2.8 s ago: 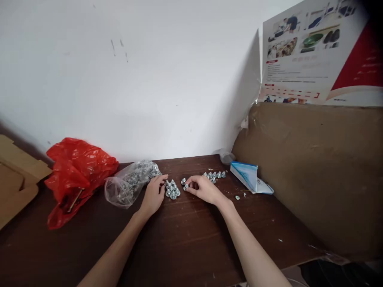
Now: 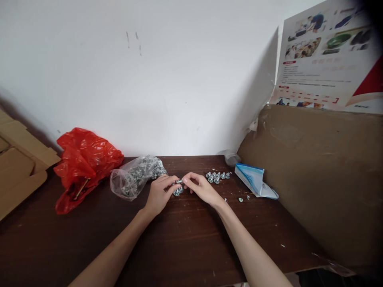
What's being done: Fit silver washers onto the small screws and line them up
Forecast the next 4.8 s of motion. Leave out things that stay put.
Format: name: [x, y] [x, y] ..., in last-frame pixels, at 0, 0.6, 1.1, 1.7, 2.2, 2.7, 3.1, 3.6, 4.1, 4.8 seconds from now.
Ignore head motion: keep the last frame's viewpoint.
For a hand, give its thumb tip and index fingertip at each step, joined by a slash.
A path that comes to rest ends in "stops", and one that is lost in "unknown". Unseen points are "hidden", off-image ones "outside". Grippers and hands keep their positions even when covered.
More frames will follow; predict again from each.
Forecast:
left hand: [180, 184]/[180, 185] [179, 183]/[179, 184] [179, 183]/[180, 184] [179, 183]/[179, 184] [181, 185]/[180, 186] [180, 179]/[182, 182] [183, 185]/[183, 184] [179, 187]/[178, 190] [181, 181]/[178, 192] [180, 183]/[179, 196]

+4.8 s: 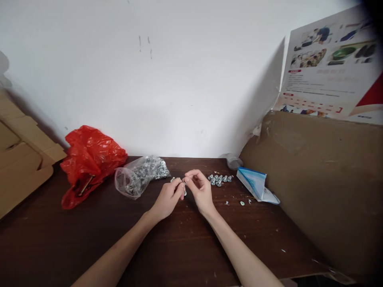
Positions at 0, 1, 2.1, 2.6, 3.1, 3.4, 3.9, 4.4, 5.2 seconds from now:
small silver screw: [182, 180] [183, 180] [182, 180] [182, 183] [193, 210] [192, 206] [188, 196] [185, 187] hidden
flat silver washer: hidden [185, 180] [183, 181] [187, 179] hidden hidden hidden hidden [184, 196]
left hand: [185, 184]/[183, 196] [184, 182]/[186, 188] [183, 181]/[184, 184] [182, 184]/[184, 184] [192, 210]/[194, 212] [192, 205]/[197, 207] [186, 194]/[190, 194] [185, 188]/[187, 188] [181, 191]/[184, 190]
right hand: [186, 177]/[187, 177] [189, 177]/[195, 177] [181, 182]/[178, 177] [187, 178]/[187, 174] [188, 187]/[187, 182] [189, 187]/[189, 184] [190, 185]/[192, 187] [186, 194]/[186, 190] [192, 194]/[187, 186]

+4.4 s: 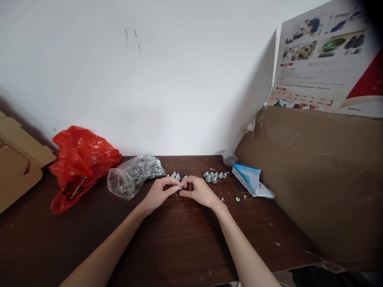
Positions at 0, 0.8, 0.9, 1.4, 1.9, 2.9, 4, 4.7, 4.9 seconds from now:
small silver screw: [179, 187] hidden hidden hidden [173, 192] [172, 196] stops
small silver screw: [185, 179] [185, 179] [185, 179] [185, 179] [185, 179] [185, 179] [183, 176] [175, 181] [175, 183]
flat silver washer: hidden hidden hidden hidden hidden [184, 181] [184, 178] [176, 182] [177, 183]
left hand: [180, 187]/[182, 187] [176, 190]/[179, 189] [175, 191]/[177, 191] [175, 193]/[175, 193] [175, 195]/[175, 194] [162, 183]/[169, 179] [167, 181]/[172, 180] [176, 185]/[176, 184] [174, 185]/[176, 184]
right hand: [180, 193]/[180, 189] [187, 193]/[181, 185] [192, 191]/[185, 186] [194, 188]/[184, 186] [186, 184]/[181, 183] [185, 191]/[181, 194] [185, 177]/[183, 175] [177, 178]/[176, 180] [177, 179]/[176, 182]

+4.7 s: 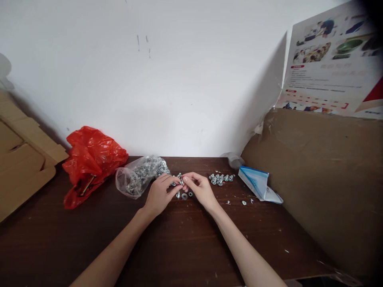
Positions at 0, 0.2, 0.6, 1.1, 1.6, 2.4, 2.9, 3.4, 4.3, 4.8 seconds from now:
left hand: [181, 185]/[181, 184] [179, 185]/[182, 184] [175, 186]/[179, 185] [176, 184]/[179, 185] [175, 185]/[175, 190] stops
right hand: [183, 179]/[181, 180] [183, 179]/[182, 182] [179, 183]/[179, 181] [180, 180]/[182, 188] [180, 183]/[180, 186] [181, 183]/[181, 183] [183, 180]/[183, 191] [182, 187]/[182, 178] [181, 184]/[180, 183] [181, 182]/[181, 184]

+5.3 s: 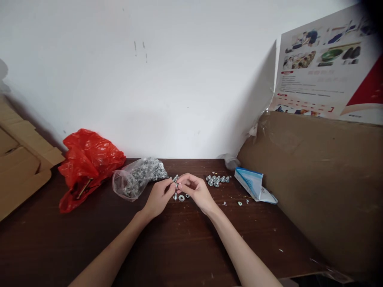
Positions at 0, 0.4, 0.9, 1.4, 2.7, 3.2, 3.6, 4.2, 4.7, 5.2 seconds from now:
left hand: [176, 184]/[172, 195] [177, 180]/[175, 192] [179, 181]/[182, 193] [184, 188]/[185, 198] [179, 185]/[178, 193] [173, 180]/[174, 188] [173, 186]/[174, 187] [172, 189]/[176, 190] [171, 192]/[178, 193] [169, 192]/[178, 191]
right hand: [178, 185]/[178, 183] [180, 186]/[181, 185] [182, 181]/[183, 182] [194, 187]/[202, 183] [178, 189]/[177, 183] [183, 182]/[183, 175] [184, 193]/[177, 191] [183, 191]/[178, 190] [193, 190]/[185, 186] [195, 191]/[187, 189]

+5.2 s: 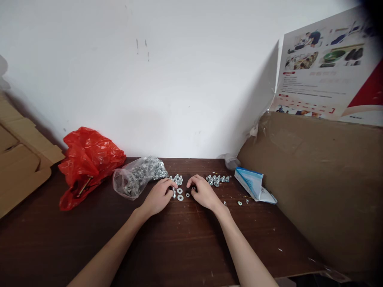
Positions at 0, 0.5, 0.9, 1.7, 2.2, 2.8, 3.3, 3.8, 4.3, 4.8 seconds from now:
left hand: [169, 190]/[178, 190] [176, 193]/[180, 194] [176, 192]/[178, 197] [174, 191]/[179, 194] [171, 190]/[178, 192] [172, 197]/[178, 192] [168, 195]/[175, 191] [174, 192]/[176, 192] [172, 191]/[174, 187] [158, 201]/[165, 196]
right hand: [196, 190]/[188, 188] [196, 189]/[188, 186] [188, 189]/[183, 189] [181, 193]/[179, 191] stops

